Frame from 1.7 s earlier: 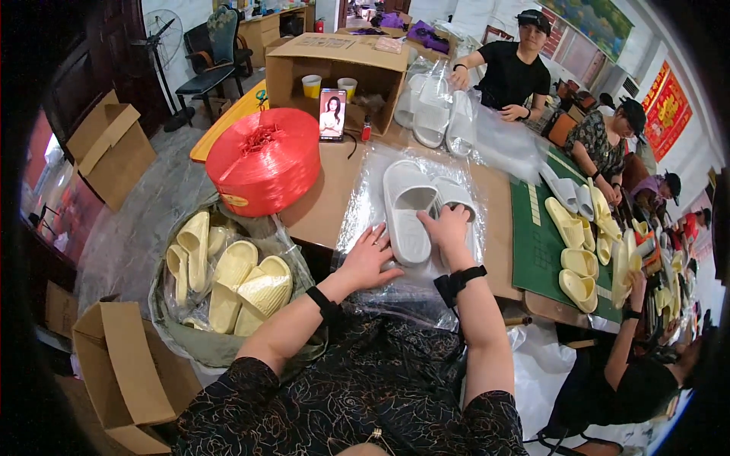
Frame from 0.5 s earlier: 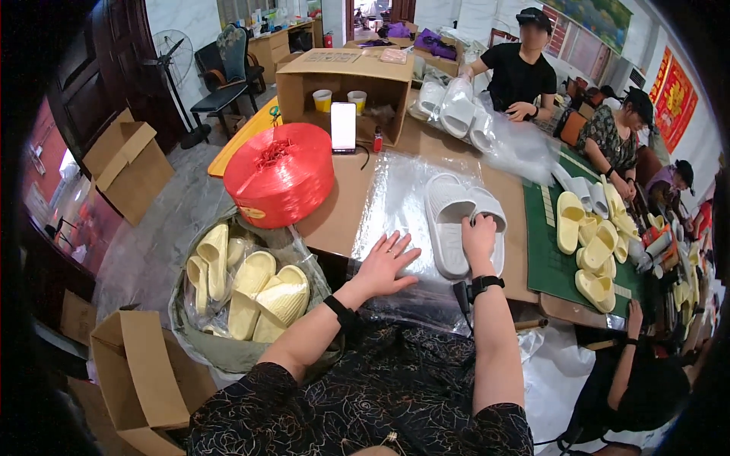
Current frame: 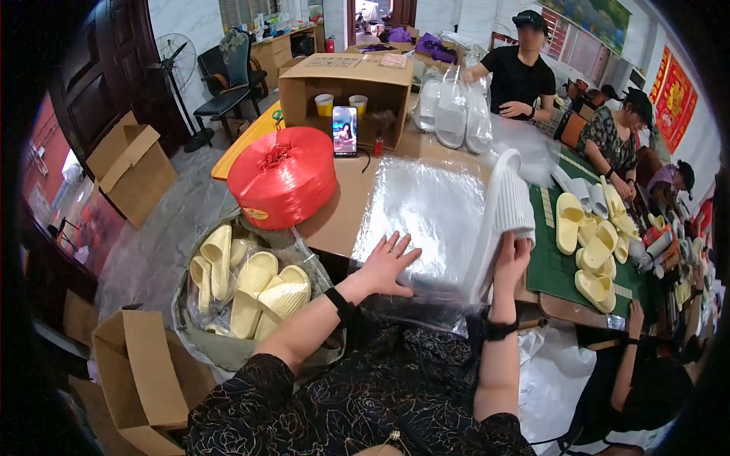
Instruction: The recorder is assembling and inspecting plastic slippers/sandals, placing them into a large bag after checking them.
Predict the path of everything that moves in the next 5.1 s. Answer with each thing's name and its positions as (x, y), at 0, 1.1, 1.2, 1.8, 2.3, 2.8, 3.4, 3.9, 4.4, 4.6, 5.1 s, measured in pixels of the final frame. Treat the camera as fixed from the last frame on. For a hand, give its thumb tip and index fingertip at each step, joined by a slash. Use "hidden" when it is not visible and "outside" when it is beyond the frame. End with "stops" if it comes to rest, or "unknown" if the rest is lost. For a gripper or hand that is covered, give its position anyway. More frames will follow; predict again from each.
pair of light grey slippers: (502, 222) (504, 279) (494, 280) (465, 304) (460, 252) (444, 219) (441, 227) (442, 233) (441, 228) (444, 231) (446, 217)
clear plastic bag: (422, 233) (423, 237) (422, 237) (426, 230) (432, 230) (428, 230) (427, 234) (428, 237) (427, 234) (430, 236) (437, 222)
left hand: (411, 291)/(418, 248) (433, 255)/(439, 239) (432, 249)/(437, 232) (442, 255)/(453, 244) (452, 276)/(470, 267) (411, 264)/(427, 258) (402, 253)/(396, 255) (390, 252)/(392, 249) (383, 253)/(386, 248) (387, 261)/(390, 257) (390, 239)/(397, 236)
right hand: (509, 232)/(506, 230) (512, 291)/(515, 281) (500, 292)/(506, 283) (470, 298)/(477, 290) (459, 255)/(462, 254) (440, 228)/(456, 215) (466, 300)/(481, 271) (498, 283)/(498, 276) (487, 272)/(484, 272) (486, 277)/(483, 272) (504, 255)/(502, 251)

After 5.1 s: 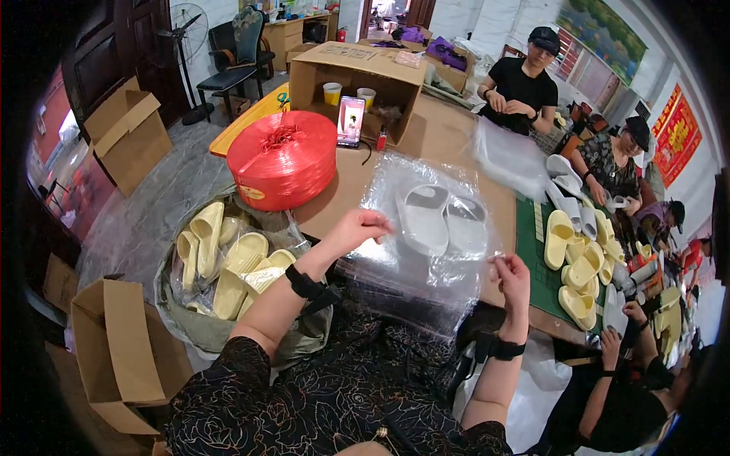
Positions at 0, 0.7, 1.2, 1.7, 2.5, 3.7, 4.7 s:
pair of light grey slippers: (443, 219) (430, 228) (426, 213) (321, 231) (220, 275) (211, 307) (217, 313)
clear plastic bag: (436, 222) (429, 225) (429, 215) (330, 225) (222, 273) (215, 307) (219, 313)
left hand: (386, 234)/(393, 231) (386, 229)/(393, 234) (388, 252)/(401, 254) (289, 272)/(302, 268) (233, 325)/(242, 336) (249, 351)/(260, 344) (404, 284)/(411, 253)
right hand: (495, 263)/(493, 259) (450, 269)/(466, 273) (423, 278)/(439, 276) (427, 286)/(436, 271) (371, 270)/(379, 261) (329, 266)/(328, 254) (542, 257)/(559, 260)

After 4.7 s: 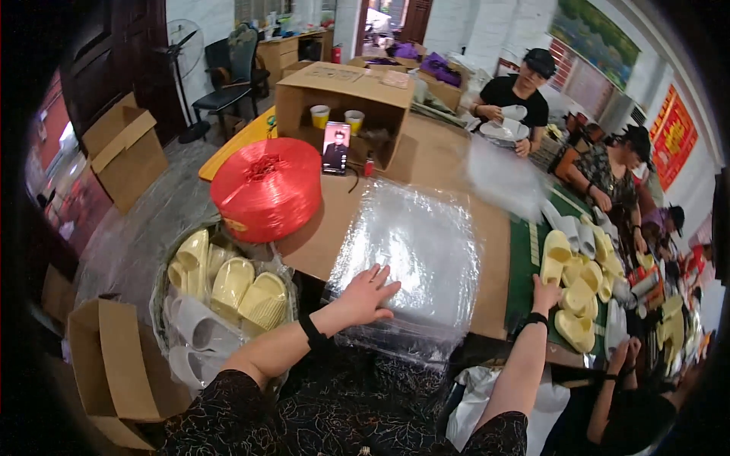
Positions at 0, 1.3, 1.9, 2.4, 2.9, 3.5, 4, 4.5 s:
pair of yellow slippers: (561, 260) (499, 251) (498, 247) (445, 258) (467, 265) (468, 267) (486, 261) (479, 310)
right hand: (537, 276)/(554, 278) (500, 245)/(500, 245) (501, 247)/(507, 251) (459, 263)/(465, 262) (471, 262)/(483, 262) (472, 263)/(484, 264) (492, 265)/(496, 268) (487, 311)/(494, 294)

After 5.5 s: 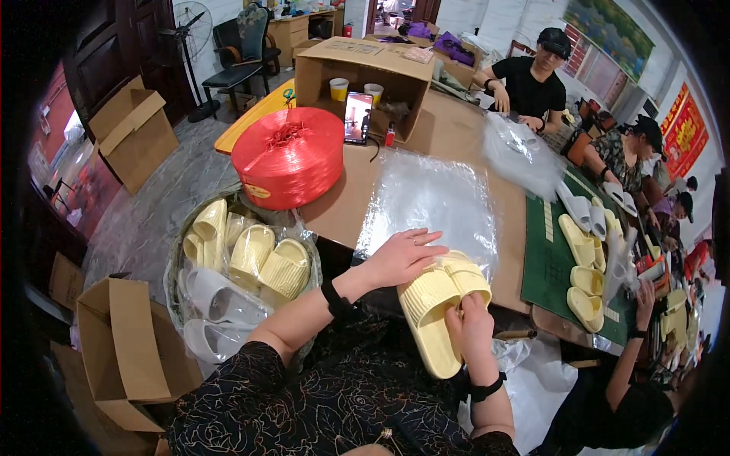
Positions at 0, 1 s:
pair of yellow slippers: (445, 308) (440, 221)
left hand: (432, 259)/(445, 248) (435, 291)/(453, 281)
right hand: (454, 307)/(464, 306) (444, 227)/(447, 224)

